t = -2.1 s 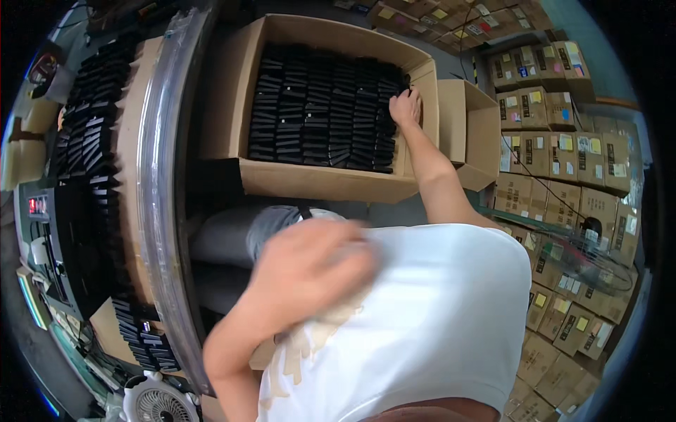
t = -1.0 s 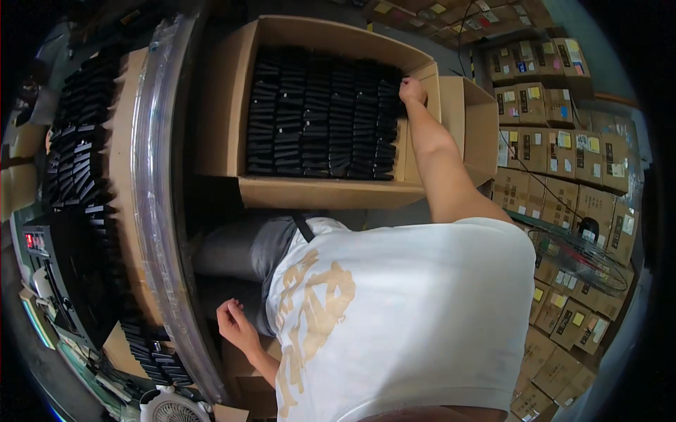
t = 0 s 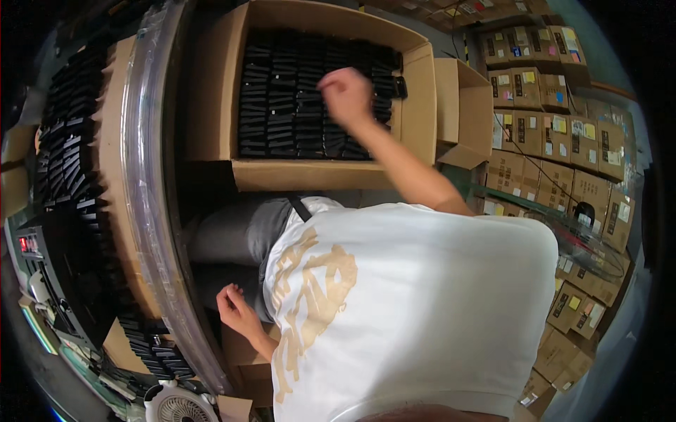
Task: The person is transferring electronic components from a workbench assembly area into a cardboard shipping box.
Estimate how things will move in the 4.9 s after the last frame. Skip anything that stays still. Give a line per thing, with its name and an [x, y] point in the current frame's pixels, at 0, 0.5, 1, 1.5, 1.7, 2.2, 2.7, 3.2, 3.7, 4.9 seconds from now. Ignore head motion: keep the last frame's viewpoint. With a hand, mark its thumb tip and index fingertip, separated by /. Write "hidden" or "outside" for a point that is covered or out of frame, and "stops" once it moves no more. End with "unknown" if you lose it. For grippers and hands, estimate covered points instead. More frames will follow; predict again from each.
small stack of black components: [165, 343] [165, 343] [165, 343] [159, 337] [159, 339] [157, 344] [296, 105] [402, 94] [401, 103] hidden
stack of black components: [177, 364] [177, 364] [177, 364] [171, 352] [170, 353] [169, 349] [174, 353] [170, 368] [192, 397] [269, 246]
left hand: [230, 290]/[233, 286] [246, 308]/[239, 300] [189, 372]/[182, 380] [176, 344]/[163, 353] [176, 344]/[162, 351] [175, 338]/[165, 347] [180, 346]/[166, 354] [173, 361]/[165, 367] [188, 398]/[178, 404] [280, 266]/[251, 250]
right hand: [331, 88]/[324, 88] [228, 347]/[230, 346] [210, 307]/[208, 317] [165, 337]/[152, 327] [165, 333]/[150, 327] [161, 337]/[148, 337] [282, 107]/[284, 79] [403, 112]/[406, 105] [403, 111]/[406, 100] [272, 257]/[258, 232]

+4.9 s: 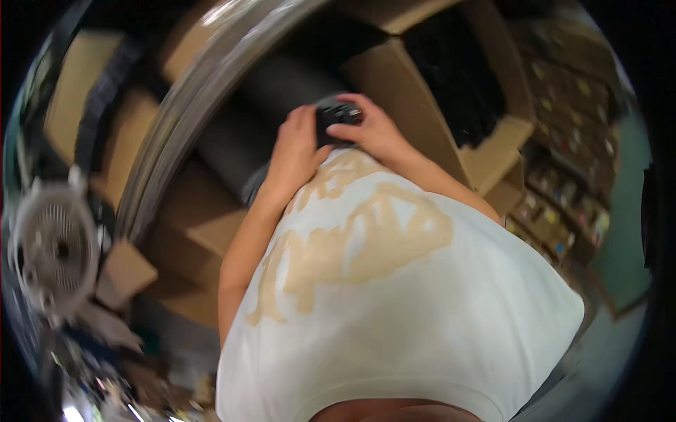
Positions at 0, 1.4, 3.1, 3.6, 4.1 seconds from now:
right hand: [335, 131]/[337, 103] [463, 143]/[450, 139] [456, 152]/[454, 158] [483, 128]/[485, 133] [482, 119]/[485, 124]

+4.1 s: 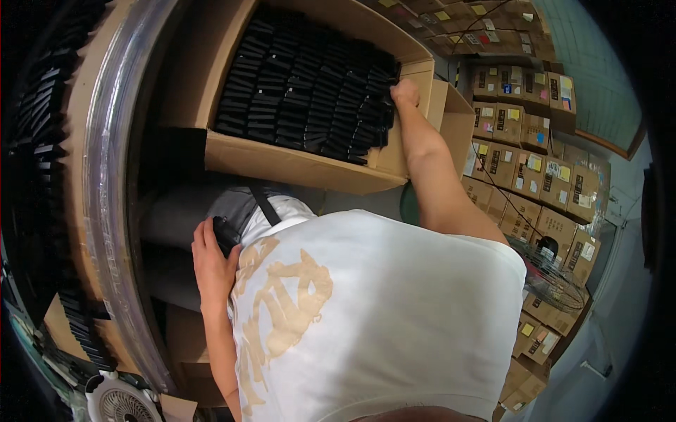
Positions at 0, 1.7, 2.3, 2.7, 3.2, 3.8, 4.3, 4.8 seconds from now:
stack of black components: [226, 234] [226, 235] [254, 207] [300, 167] [380, 136] [386, 156] [380, 154] [378, 154]
left hand: [232, 249]/[212, 220] [232, 250]/[210, 221] [262, 229]/[240, 188] [297, 198]/[293, 151] [319, 188]/[320, 151] [222, 229]/[221, 216] stops
right hand: [389, 88]/[396, 88] [376, 135]/[384, 133] [319, 166]/[319, 156] [290, 187]/[302, 168] [375, 141]/[376, 132] [380, 152]/[382, 153] [381, 151]/[389, 144] [376, 151]/[381, 144]

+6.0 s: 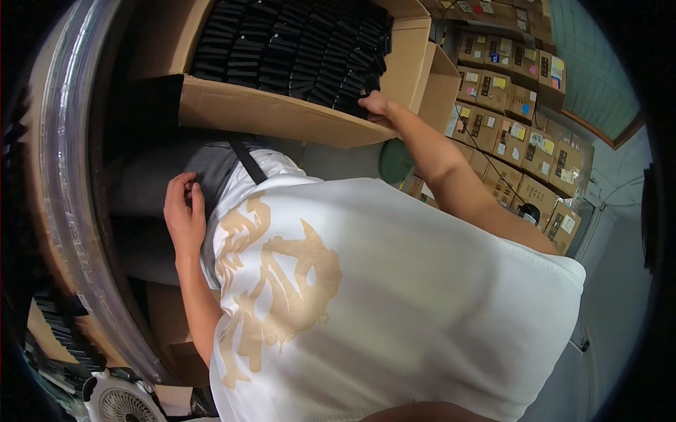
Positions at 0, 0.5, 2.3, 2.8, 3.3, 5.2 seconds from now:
right hand: [362, 105]/[366, 109] [361, 106]/[363, 107] [370, 94]/[369, 90] [372, 99]/[372, 92] [363, 98]/[364, 93] [372, 98]/[375, 98]

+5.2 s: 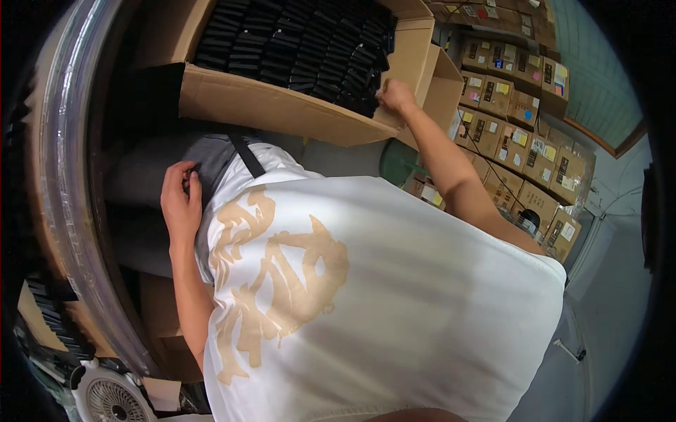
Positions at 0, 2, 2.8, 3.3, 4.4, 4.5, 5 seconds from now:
right hand: [374, 97]/[377, 97] [370, 93]/[374, 96] [371, 76]/[377, 73] [371, 86]/[375, 84] [355, 49]/[358, 51] [353, 49]/[355, 51] [368, 21]/[383, 20]

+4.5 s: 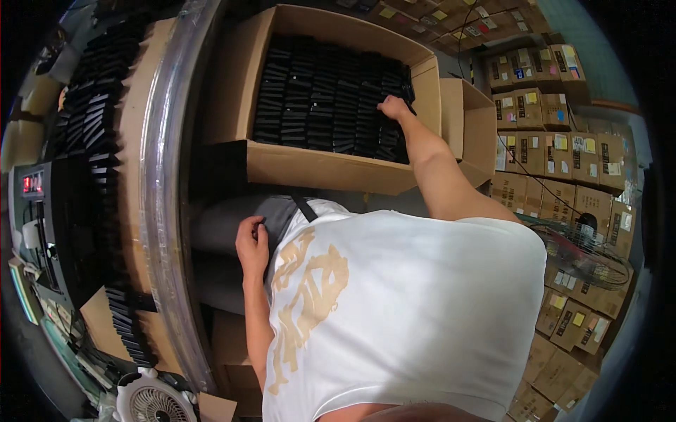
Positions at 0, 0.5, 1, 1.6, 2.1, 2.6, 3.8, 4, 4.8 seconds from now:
flat cardboard sheet: hidden hidden hidden hidden outside outside outside outside [294, 70]
left hand: [260, 228]/[261, 221] [259, 230]/[260, 223] [256, 228]/[258, 224] [256, 227]/[257, 224] [260, 230]/[259, 223] [237, 340]/[231, 336] outside outside [270, 286]/[268, 274]
right hand: [383, 106]/[386, 108] [387, 77]/[400, 72] [396, 75]/[401, 73] [403, 78]/[405, 75] [374, 73]/[374, 68] [100, 216]/[91, 225] [205, 349]/[204, 353] outside outside

